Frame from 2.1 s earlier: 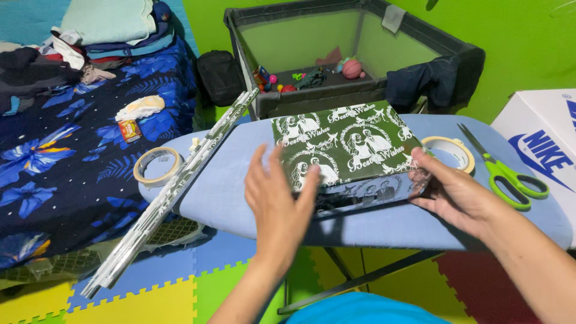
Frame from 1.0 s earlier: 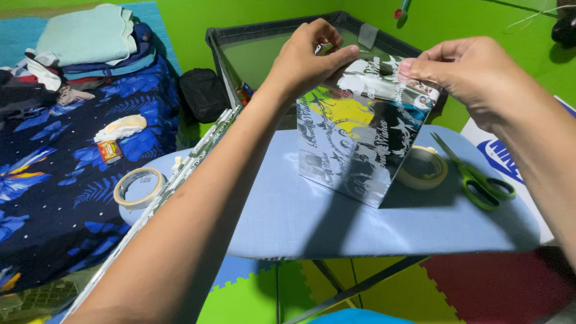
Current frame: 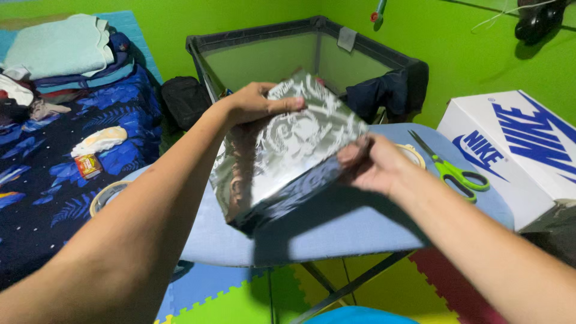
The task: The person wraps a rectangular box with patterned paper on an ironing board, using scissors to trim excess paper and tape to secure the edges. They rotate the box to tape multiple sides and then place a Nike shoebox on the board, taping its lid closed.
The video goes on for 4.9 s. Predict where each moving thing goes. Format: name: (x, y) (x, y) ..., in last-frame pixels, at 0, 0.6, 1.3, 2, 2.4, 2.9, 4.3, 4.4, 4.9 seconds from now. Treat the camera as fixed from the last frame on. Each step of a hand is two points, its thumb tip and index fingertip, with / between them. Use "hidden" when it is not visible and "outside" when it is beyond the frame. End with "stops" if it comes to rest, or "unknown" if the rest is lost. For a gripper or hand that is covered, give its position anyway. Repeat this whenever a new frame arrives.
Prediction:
box wrapped in patterned foil paper: (288, 153) (297, 173) stops
cream masking tape roll: (409, 157) (402, 164) (408, 149) (403, 155) (405, 143) (436, 109) (397, 129) (396, 131) (399, 126)
small torn masking tape scrap: hidden hidden hidden hidden (460, 127) hidden (432, 179) stops
left hand: (298, 109)/(287, 98) (334, 123)/(324, 105) (399, 156)/(386, 138) (403, 155)/(384, 143) (384, 151)/(375, 137) (412, 115)/(404, 98) (397, 134)/(382, 106) (397, 134)/(381, 106) (395, 130)/(379, 104)
right hand: (356, 138)/(357, 142) (406, 190)/(410, 178) (422, 135)/(418, 137) (409, 139)/(411, 139) (470, 117)/(463, 120) (417, 178)/(417, 174) (409, 135)/(408, 126) (409, 131)/(409, 123) (413, 125)/(412, 116)

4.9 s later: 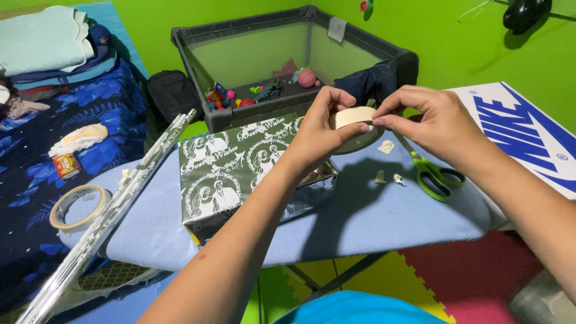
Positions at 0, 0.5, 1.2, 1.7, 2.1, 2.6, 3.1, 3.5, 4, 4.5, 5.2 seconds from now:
cream masking tape roll: (356, 129) (355, 131) (359, 127) (360, 125) (358, 117) (356, 124) (357, 124) (354, 129) (360, 122) (367, 128) (372, 133)
left hand: (366, 129)/(350, 103) (364, 132)/(346, 106) (377, 140)/(360, 106) (370, 137)/(354, 108) (371, 132)/(355, 99) (364, 136)/(357, 104) (363, 134)/(354, 103) (365, 136)/(354, 109) (370, 135)/(344, 111) (377, 137)/(345, 124) (377, 141)/(353, 134)
right hand: (382, 125)/(381, 115) (409, 110)/(402, 111) (374, 118)/(374, 108) (386, 106)/(382, 108) (378, 110)/(377, 101) (373, 118)/(371, 111) (375, 117)/(374, 108) (372, 127)/(379, 117) (382, 103)/(379, 105) (395, 104)/(395, 109) (399, 114)/(395, 113)

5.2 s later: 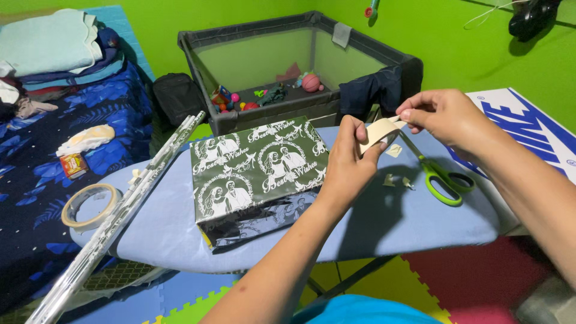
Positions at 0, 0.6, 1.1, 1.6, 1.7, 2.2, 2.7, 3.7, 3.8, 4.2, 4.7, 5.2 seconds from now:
cream masking tape roll: (378, 136) (392, 143) (380, 158) (369, 151) (379, 156) (387, 171) (389, 167) (384, 170) stops
green-handled scissors: (436, 174) (436, 174) (436, 174) (436, 174) (436, 174) (436, 174) (433, 172) (455, 158) (454, 158) (457, 167) (450, 175) (480, 168)
ragged masking tape strip: hidden (419, 105) (398, 119) (387, 105) (392, 107) (391, 129) (401, 120) (400, 118) (400, 118) (402, 76) hidden hidden
left hand: (384, 143)/(360, 137) (388, 165)/(366, 131) (395, 159)/(375, 157) (397, 167)/(369, 148) (403, 135)/(374, 120) (408, 113)/(399, 111) (417, 105)/(411, 105) (415, 107)/(408, 105) (413, 107)/(406, 103) (406, 73)/(401, 77) (350, 160)/(346, 151) (384, 169)/(382, 141)
right hand: (404, 117)/(400, 116) (429, 84)/(425, 82) (411, 89)/(406, 87) (407, 81)/(398, 78) (405, 86)/(395, 82) (443, 72)/(427, 68) (442, 186)/(451, 180) (476, 175)/(475, 166) (475, 173)/(476, 166) (480, 180)/(484, 180) (469, 193)/(476, 190) (482, 180)/(480, 184)

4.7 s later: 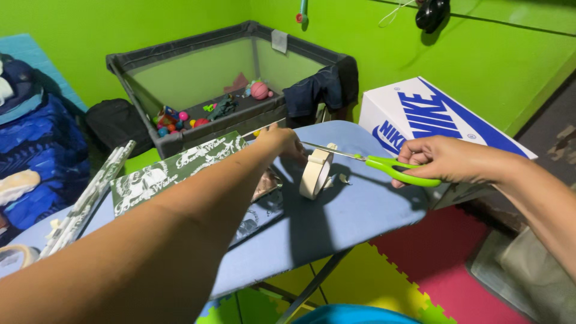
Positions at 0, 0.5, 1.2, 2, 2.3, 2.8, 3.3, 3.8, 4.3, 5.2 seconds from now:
green-handled scissors: (380, 164) (406, 153) (375, 167) (375, 167) (373, 167) (405, 119) (372, 136) (354, 137) (373, 166) (355, 175)
short masking tape strip: hidden hidden hidden (288, 120) (305, 124) (313, 125) (312, 122) (307, 121) (289, 83) (276, 128)
left hand: (302, 162)/(298, 154) (325, 168)/(320, 141) (323, 144)/(319, 139) (274, 106)/(274, 105) (297, 111)/(296, 107) (308, 113)/(308, 105) (307, 112)/(306, 103) (302, 112)/(304, 105) (287, 81)/(285, 79) (267, 148)/(267, 141)
right hand: (401, 177)/(407, 173) (411, 163)/(412, 166) (319, 167)/(317, 171) (327, 191)/(324, 186) (380, 175)/(392, 161) (425, 149)/(433, 137) (403, 151)/(385, 134) (379, 150)/(379, 142) (380, 179)/(397, 161) (282, 110)/(284, 120)

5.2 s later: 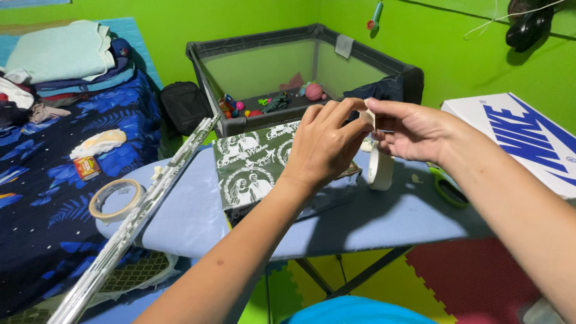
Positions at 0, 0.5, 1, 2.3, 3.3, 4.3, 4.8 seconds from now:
box wrapped in patterned foil paper: (284, 177) (284, 177) (285, 178) (288, 154) (290, 157) (282, 160) (282, 160)
short masking tape strip: (368, 119) (349, 114) (352, 98) outside (342, 46) (341, 41) (369, 50)
left hand: (362, 135)/(366, 128) (342, 139)/(348, 132) (237, 164)/(218, 167) (255, 75)/(242, 58) (312, 83)/(301, 84) (339, 19)/(340, 26) (310, 76)/(298, 70)
right hand: (372, 103)/(370, 114) (356, 96)/(351, 108) (337, 138)/(359, 107) (305, 71)/outside (359, 47)/(352, 53) (346, 52)/(345, 50) (373, 40)/(370, 48)

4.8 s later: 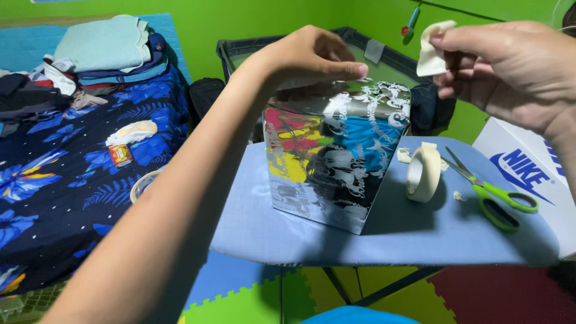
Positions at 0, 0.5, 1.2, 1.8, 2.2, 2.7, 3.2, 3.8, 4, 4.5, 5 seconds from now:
short masking tape strip: (434, 49) (401, 78) (373, 81) (370, 80) (371, 86) (371, 92) (373, 95) (371, 91) (375, 92) (371, 89) (377, 93)
left hand: (366, 72)/(350, 67) (362, 80)/(351, 78) (354, 82)/(345, 77) (351, 78)/(340, 78) (351, 80)/(342, 80) (351, 78)/(348, 76) (352, 78)/(348, 69) (352, 74)/(351, 81) (360, 75)/(347, 82) (368, 74)/(348, 85) (333, 27)/(328, 35)
right hand: (442, 38)/(434, 47) (410, 79)/(403, 77) (378, 83)/(377, 80) (370, 82)/(395, 81) (375, 93)/(375, 84) (375, 94)/(366, 80) (371, 90)/(362, 91) (374, 85)/(375, 105) (374, 83)/(372, 106) (376, 97)/(372, 100) (397, 73)/(384, 70)

